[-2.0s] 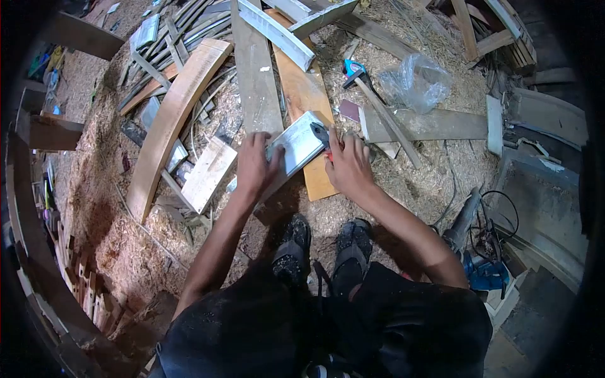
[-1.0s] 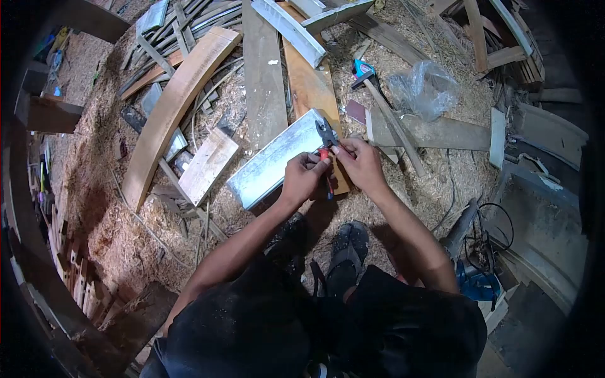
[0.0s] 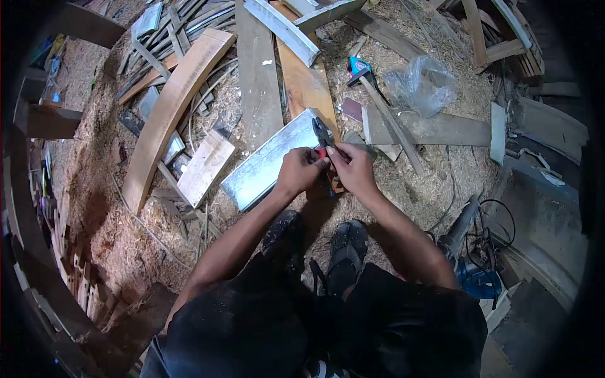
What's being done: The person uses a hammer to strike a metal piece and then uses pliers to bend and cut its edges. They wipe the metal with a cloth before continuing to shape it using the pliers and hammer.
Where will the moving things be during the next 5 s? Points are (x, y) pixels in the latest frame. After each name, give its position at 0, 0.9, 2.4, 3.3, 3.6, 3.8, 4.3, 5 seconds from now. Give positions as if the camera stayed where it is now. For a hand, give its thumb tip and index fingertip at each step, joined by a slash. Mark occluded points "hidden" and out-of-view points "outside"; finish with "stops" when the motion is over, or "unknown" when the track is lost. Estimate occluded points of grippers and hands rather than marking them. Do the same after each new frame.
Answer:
short white-painted board: (270, 160) (284, 150) (287, 152) (289, 146) (293, 145) (297, 143) (296, 142) (285, 155)
red and black pliers: (327, 147) (327, 150) (350, 143) (344, 143) (343, 142) (342, 144) (351, 144) (339, 163)
left hand: (325, 161)/(318, 163) (299, 171)/(281, 127) (295, 173)/(280, 125) (298, 178)/(279, 123) (297, 173)/(282, 123) (293, 169)/(285, 122) (294, 169)/(285, 119) (300, 151)/(289, 129)
right hand: (331, 153)/(335, 150) (321, 174)/(344, 137) (344, 158)/(342, 146) (356, 153)/(355, 125) (357, 153)/(358, 125) (354, 154)/(358, 130) (365, 156)/(366, 143) (342, 171)/(328, 164)

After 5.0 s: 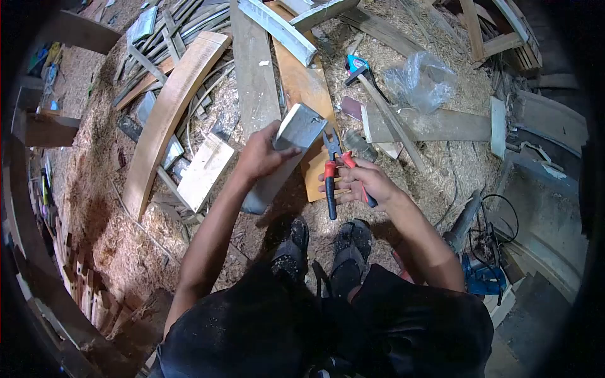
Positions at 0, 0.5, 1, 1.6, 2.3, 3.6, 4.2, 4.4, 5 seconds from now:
short white-painted board: (285, 157) (297, 152) (298, 151) (305, 150) (296, 169) (296, 188) (290, 178) (296, 180) (298, 177)
red and black pliers: (339, 163) (346, 165) (342, 167) (338, 171) (348, 150) (344, 130) (373, 122) (369, 129) (377, 145)
left hand: (300, 152)/(288, 130) (295, 159)/(303, 134) (287, 161)/(303, 137) (300, 165)/(310, 134) (291, 162)/(304, 158) (297, 158)/(308, 166) (291, 152)/(301, 156) (295, 155)/(301, 158) (300, 146)/(306, 152)
right hand: (343, 171)/(329, 165) (356, 175)/(337, 168) (341, 169)/(332, 174) (322, 182)/(324, 180) (344, 163)/(336, 154) (355, 134)/(353, 117) (372, 133)/(352, 115) (369, 143)/(347, 118) (385, 150)/(350, 141)

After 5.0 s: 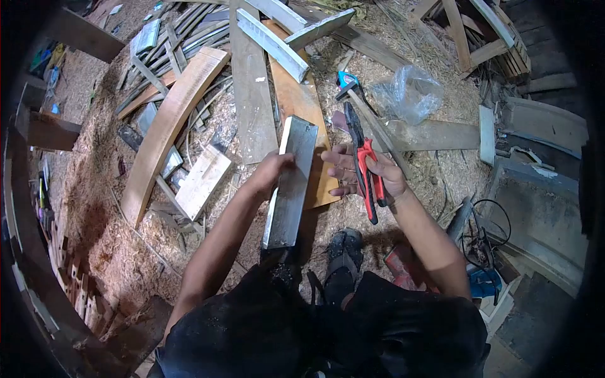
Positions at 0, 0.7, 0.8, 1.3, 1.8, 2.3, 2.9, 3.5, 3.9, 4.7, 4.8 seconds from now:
short white-painted board: (290, 182) (305, 156) stops
red and black pliers: (363, 151) (354, 144) (352, 143) (348, 141) (345, 143) (355, 136) (349, 145) (346, 150) (344, 152) (345, 149) (342, 144)
left hand: (293, 157)/(299, 163) (335, 175)/(334, 184) (334, 178)/(334, 185) (321, 171)/(324, 174) (331, 173)/(333, 177) (325, 181)/(342, 179) (335, 189)/(343, 186) (355, 184)/(338, 179) (349, 181)/(331, 178) (327, 158)/(339, 171) (309, 145)/(332, 163)
right hand: (370, 156)/(338, 149) (347, 147)/(342, 146) (357, 134)/(345, 141) (366, 127)/(354, 154) (362, 127)/(337, 150) (378, 116)/(352, 135) (353, 128)/(351, 131) (341, 138)/(342, 142) (347, 136)/(350, 143) (346, 131)/(341, 136) (366, 122)/(340, 128)

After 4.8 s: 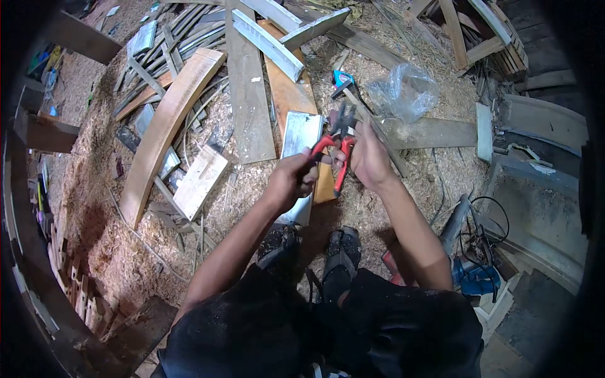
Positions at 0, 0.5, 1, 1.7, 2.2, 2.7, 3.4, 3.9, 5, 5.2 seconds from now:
red and black pliers: (337, 143) (327, 131) (323, 142) (344, 162) (349, 162) (314, 131) (336, 138) (338, 137) (320, 136) (317, 135)
left hand: (304, 144)/(327, 162) (287, 135)/(313, 155) (312, 154)/(322, 153) (326, 169)/(331, 146) (325, 168)/(331, 153) (303, 146)/(311, 145) (320, 183)/(329, 149) (317, 175)/(330, 142) (311, 162)/(323, 176) (307, 159)/(321, 168)
right hand: (360, 120)/(335, 127) (363, 125)/(340, 113) (336, 157)/(332, 131) (341, 178)/(338, 158) (335, 166)/(335, 149) (324, 151)/(325, 138) (332, 156)/(330, 135) (337, 147)/(341, 135) (340, 131)/(322, 160) (336, 129)/(317, 158)

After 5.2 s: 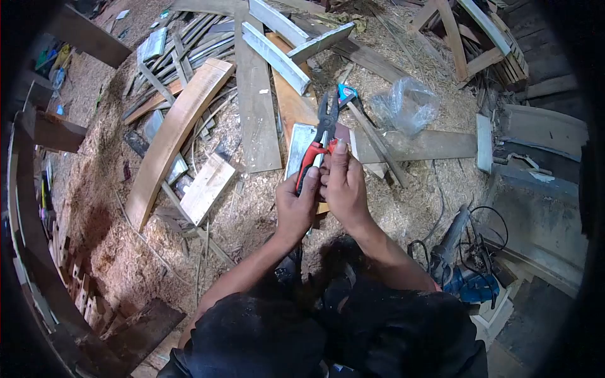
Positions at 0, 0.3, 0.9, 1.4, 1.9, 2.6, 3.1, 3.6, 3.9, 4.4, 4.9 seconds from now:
short white-painted board: (297, 164) (297, 164) (297, 164) (297, 164) (297, 164) (307, 176) (296, 172) (291, 175) (290, 180) (295, 191) (282, 190)
red and black pliers: (322, 146) (330, 143) (340, 155) (339, 160) (331, 161) (353, 168) (345, 174) (348, 170) (339, 167) (337, 149) (329, 140)
left hand: (312, 169)/(325, 178) (318, 162)/(324, 173) (321, 164)/(342, 178) (331, 179)/(341, 178) (325, 181)/(328, 175) (304, 174)/(282, 156) (288, 172)/(287, 159) (279, 177)/(289, 170) (284, 170)/(300, 169) (293, 171)/(313, 174) (266, 171)/(307, 161)
right hand: (340, 141)/(322, 168) (350, 139)/(331, 167) (362, 143)/(336, 167) (333, 165)/(320, 151) (332, 156)/(333, 149) (350, 153)/(347, 153) (332, 181)/(333, 178) (344, 170)/(332, 162) (336, 174)/(327, 165) (344, 161)/(345, 135) (335, 149)/(328, 122)

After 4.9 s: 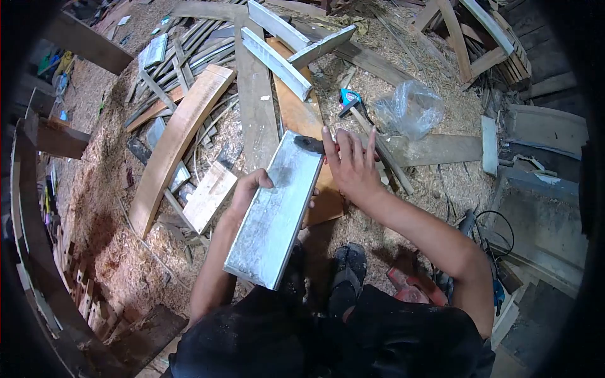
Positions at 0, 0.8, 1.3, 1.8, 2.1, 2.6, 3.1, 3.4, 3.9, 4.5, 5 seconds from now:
short white-painted board: (276, 210) (277, 202) (281, 190) (278, 183) (284, 190) (274, 188) (269, 181) (265, 179) (261, 177) (289, 188) (280, 181)
red and black pliers: (331, 149) (330, 145) (348, 139) (354, 145) (338, 165) stops
wooden-handled hammer: (380, 146) (380, 146) (380, 146) (380, 146) (380, 146) (366, 135) (336, 163) (332, 167) (332, 166) (321, 187) (347, 173)
left hand: (266, 182)/(308, 170) (264, 191)/(299, 172) (266, 185)/(303, 165) (266, 148)/(296, 156) (274, 153)/(300, 165) (269, 150)/(295, 156) (267, 148)/(293, 152) (265, 148)/(291, 148) (264, 144)/(293, 146) (274, 156)/(305, 170) (289, 162)/(290, 158)
right hand: (338, 157)/(330, 129) (338, 149)/(330, 128) (339, 148)/(336, 139) (343, 146)/(339, 151) (329, 171)/(335, 166) (366, 149)/(370, 142) (345, 179)/(348, 162) (342, 183)/(345, 166) (341, 172)/(342, 166) (328, 184)/(320, 180) (350, 171)/(347, 160)

